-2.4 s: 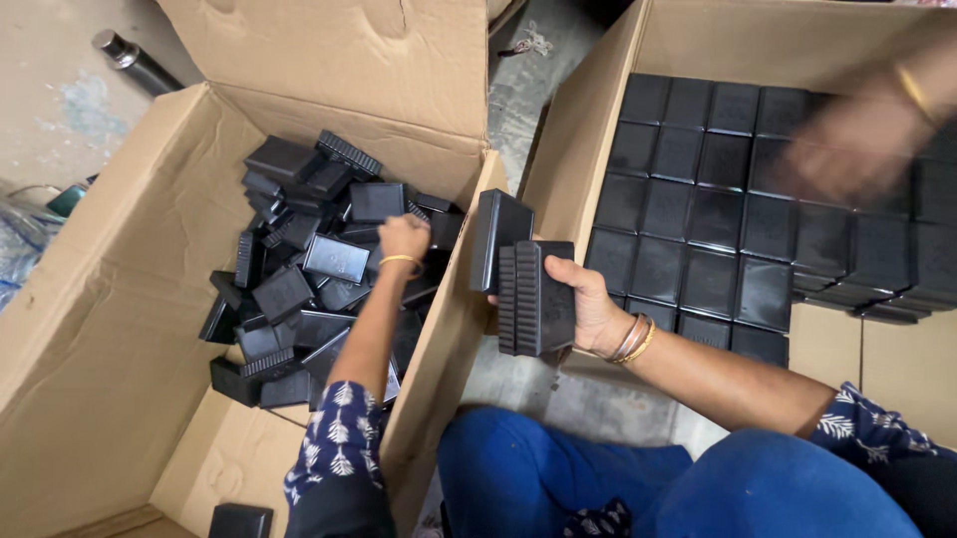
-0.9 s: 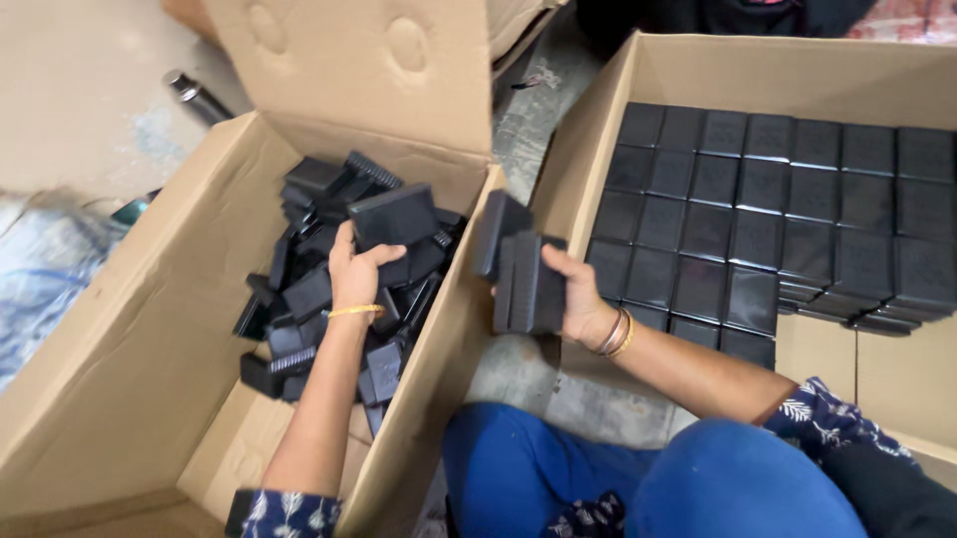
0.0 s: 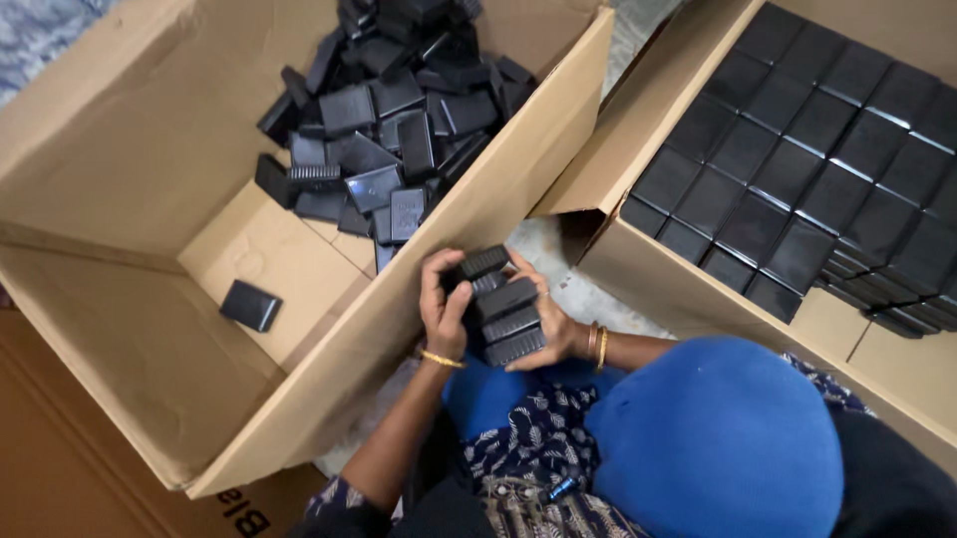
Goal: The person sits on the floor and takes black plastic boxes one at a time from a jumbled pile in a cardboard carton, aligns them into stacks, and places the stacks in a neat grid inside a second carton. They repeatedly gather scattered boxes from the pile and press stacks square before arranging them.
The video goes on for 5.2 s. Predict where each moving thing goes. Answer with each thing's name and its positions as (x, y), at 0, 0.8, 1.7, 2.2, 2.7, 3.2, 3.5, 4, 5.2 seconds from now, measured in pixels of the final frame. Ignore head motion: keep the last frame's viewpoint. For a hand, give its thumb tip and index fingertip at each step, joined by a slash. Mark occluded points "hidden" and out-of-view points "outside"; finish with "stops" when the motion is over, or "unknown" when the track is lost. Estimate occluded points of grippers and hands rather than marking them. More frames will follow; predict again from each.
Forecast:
stack of black plastic boxes: (501, 306) (489, 311) (526, 266) (506, 285) (525, 292) (674, 279) outside (828, 350) hidden
left hand: (466, 287)/(458, 257) (456, 280)/(468, 259) (512, 265)/(462, 217) (491, 280)/(457, 245) (509, 277)/(467, 237) (576, 284)/(549, 213) (522, 288)/(506, 252) (542, 330)/(539, 299) (378, 354)/(351, 320)
right hand: (510, 371)/(506, 282) (510, 382)/(505, 256) (549, 321)/(546, 220) (535, 335)/(507, 271) (555, 336)/(548, 219) (657, 351)/(726, 172) outside (834, 334)/(814, 332) (631, 191)/(629, 125)

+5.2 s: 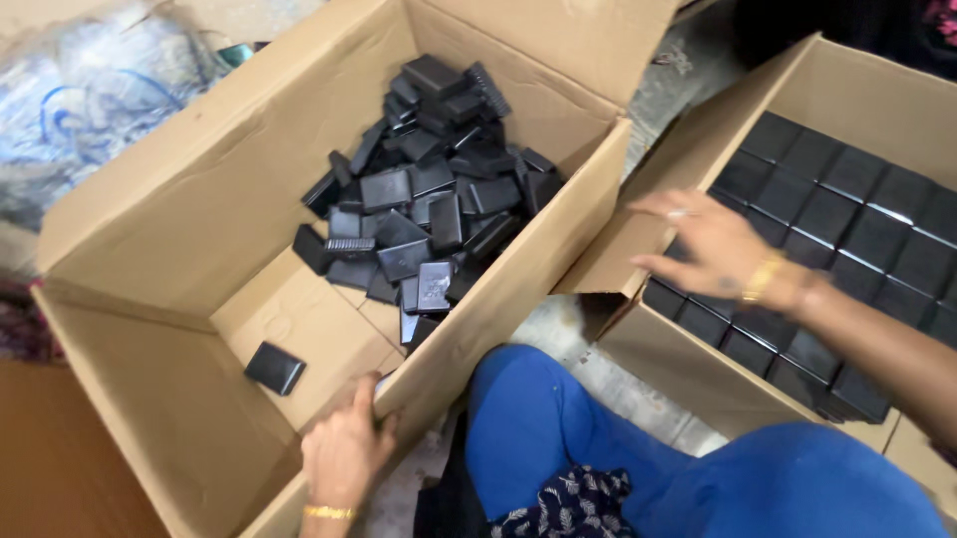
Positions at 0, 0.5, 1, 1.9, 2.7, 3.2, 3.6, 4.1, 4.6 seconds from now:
open cardboard carton of jumbled boxes: (336, 262) (329, 220) (304, 290) (362, 213) (346, 209) (315, 219) (304, 198) (281, 215) (281, 215)
stack of black plastic boxes: hidden hidden hidden hidden hidden (277, 168) (277, 168) (280, 161) (277, 210)
left hand: (398, 410)/(375, 375) (305, 329)/(293, 297) (422, 438)/(407, 417) (223, 232)/(162, 221) (77, 257)/(61, 264) (59, 243)/(56, 241) (59, 224)/(28, 223) (293, 156)/(246, 107) (299, 198)/(272, 187)
right hand: (640, 263)/(636, 205) (556, 214)/(521, 143) (527, 266)/(513, 248) (499, 291)/(497, 285) (521, 350)/(518, 343) (506, 317)/(495, 305) (501, 309)/(494, 291) (521, 342)/(500, 292) (474, 294)/(471, 231)

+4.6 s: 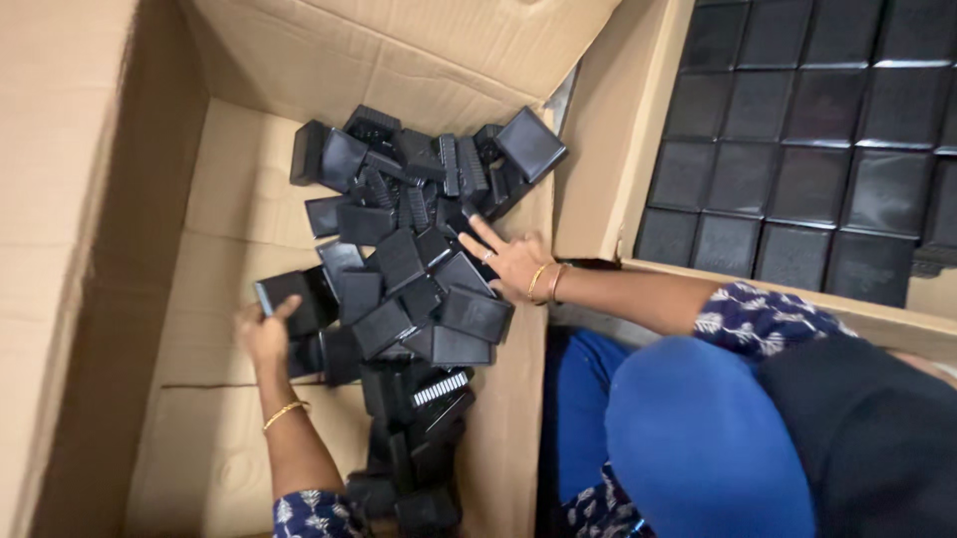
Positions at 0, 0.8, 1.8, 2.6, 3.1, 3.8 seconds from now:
stack of black plastic boxes: (292, 299) (302, 313) (365, 292) (457, 327) (469, 314) (492, 352)
black plastic box: hidden (483, 228) (476, 309) (491, 297) (493, 301) hidden
left hand: (300, 283)/(277, 283) (316, 293)/(294, 295) (388, 295)/(362, 283) (479, 349)/(441, 312) (465, 327)/(402, 314) (427, 373)/(440, 306)
right hand: (496, 288)/(463, 232) (478, 235)/(491, 204) (483, 327)/(466, 298) (489, 304)/(466, 278) (503, 314)/(468, 287) (528, 393)/(477, 290)

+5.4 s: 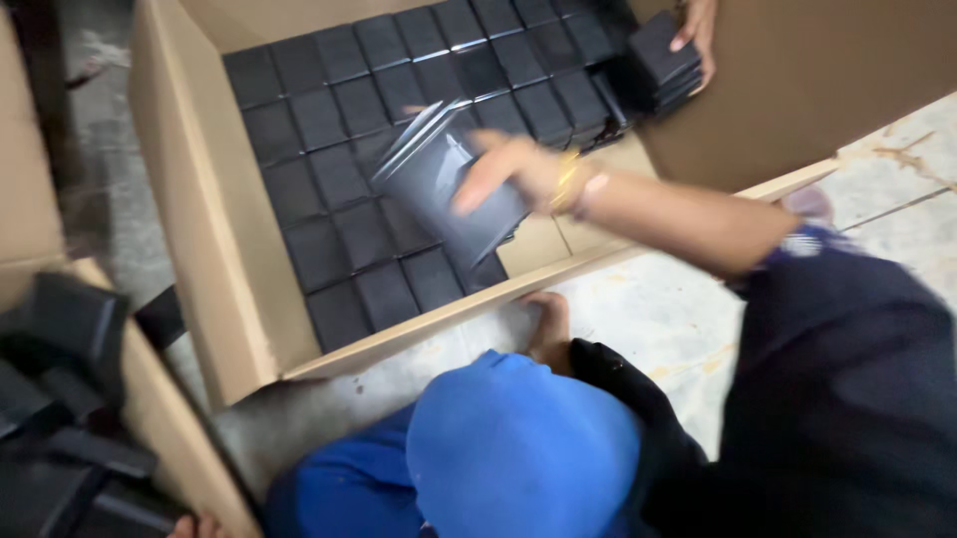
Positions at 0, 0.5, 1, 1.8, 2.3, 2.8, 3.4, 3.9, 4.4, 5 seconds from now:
stack of black plastic boxes: (446, 182) (543, 192) (512, 233) (539, 240) (513, 244) (517, 247) (499, 240) stops
stack of black plastic boxes: hidden hidden hidden hidden hidden hidden outside outside outside (206, 528)
right hand: (484, 206)/(432, 152) (563, 188)/(553, 210) (536, 240)/(524, 248) (553, 213)/(549, 234) (520, 233)/(523, 254) (519, 238)/(512, 249) (530, 194)/(533, 197) (382, 182)/(370, 159) (153, 471)/(108, 356) (138, 461)/(127, 388)

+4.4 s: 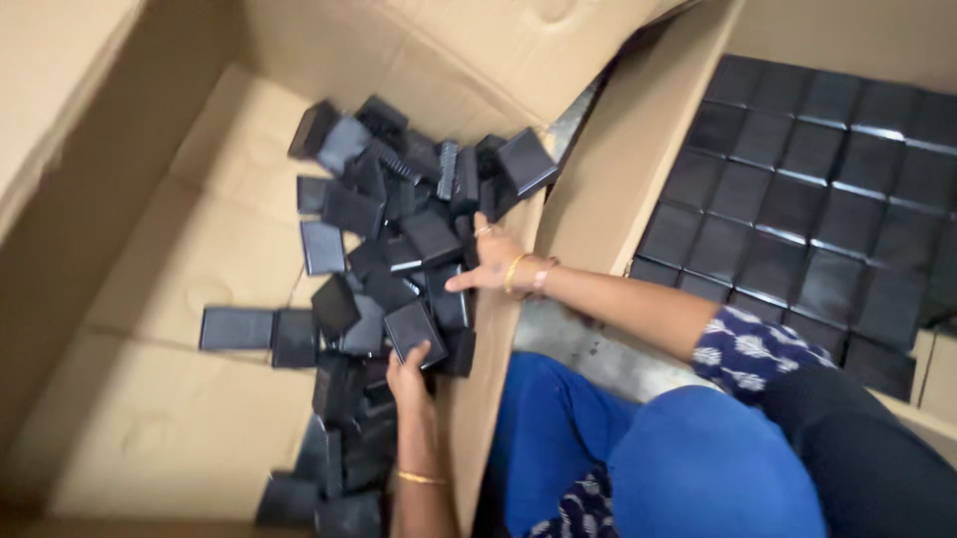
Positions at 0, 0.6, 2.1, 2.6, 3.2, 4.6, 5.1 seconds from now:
stack of black plastic boxes: (416, 332) (439, 348) (451, 374) (451, 370) (451, 363) outside (890, 354)
left hand: (419, 343)/(412, 331) (443, 362)/(439, 334) (394, 354)/(424, 321) (380, 373)/(410, 317) (388, 362)/(425, 318) unknown
right hand: (452, 291)/(485, 209) (451, 278)/(476, 234) (486, 425)/(454, 305) (478, 421)/(451, 298) (474, 417)/(455, 300) outside (908, 349)/(887, 353)

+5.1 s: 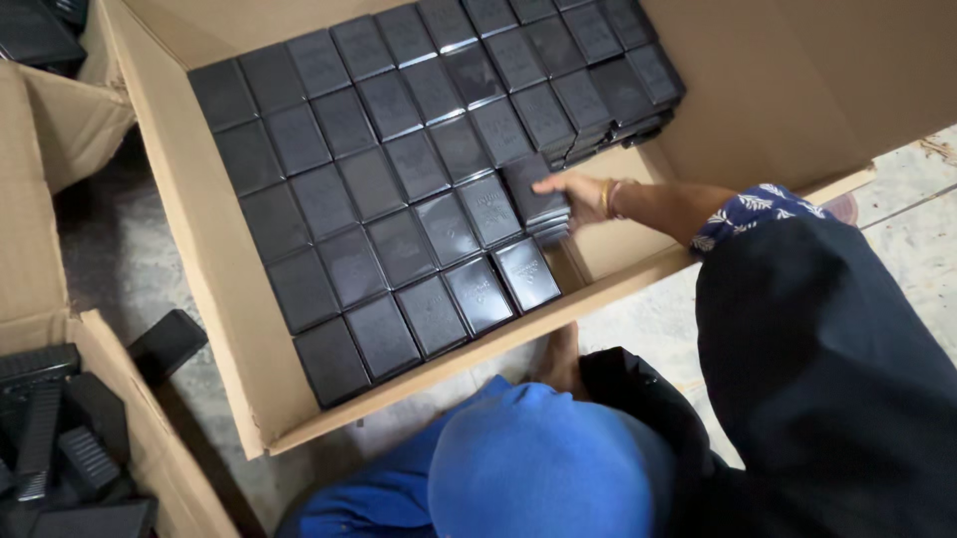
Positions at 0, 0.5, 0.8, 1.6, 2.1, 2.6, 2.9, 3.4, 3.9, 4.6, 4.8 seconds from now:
bunch of black plastic boxes: hidden hidden hidden (116, 485) (123, 499) (184, 532) outside outside outside outside outside
right hand: (540, 188)/(535, 196) (517, 176)/(519, 189) (526, 157)/(550, 168) (201, 432)/(82, 433) (103, 478)/outside (76, 453)/(7, 415) (158, 433)/(53, 400) (191, 461)/(77, 456) outside/(51, 515) outside outside

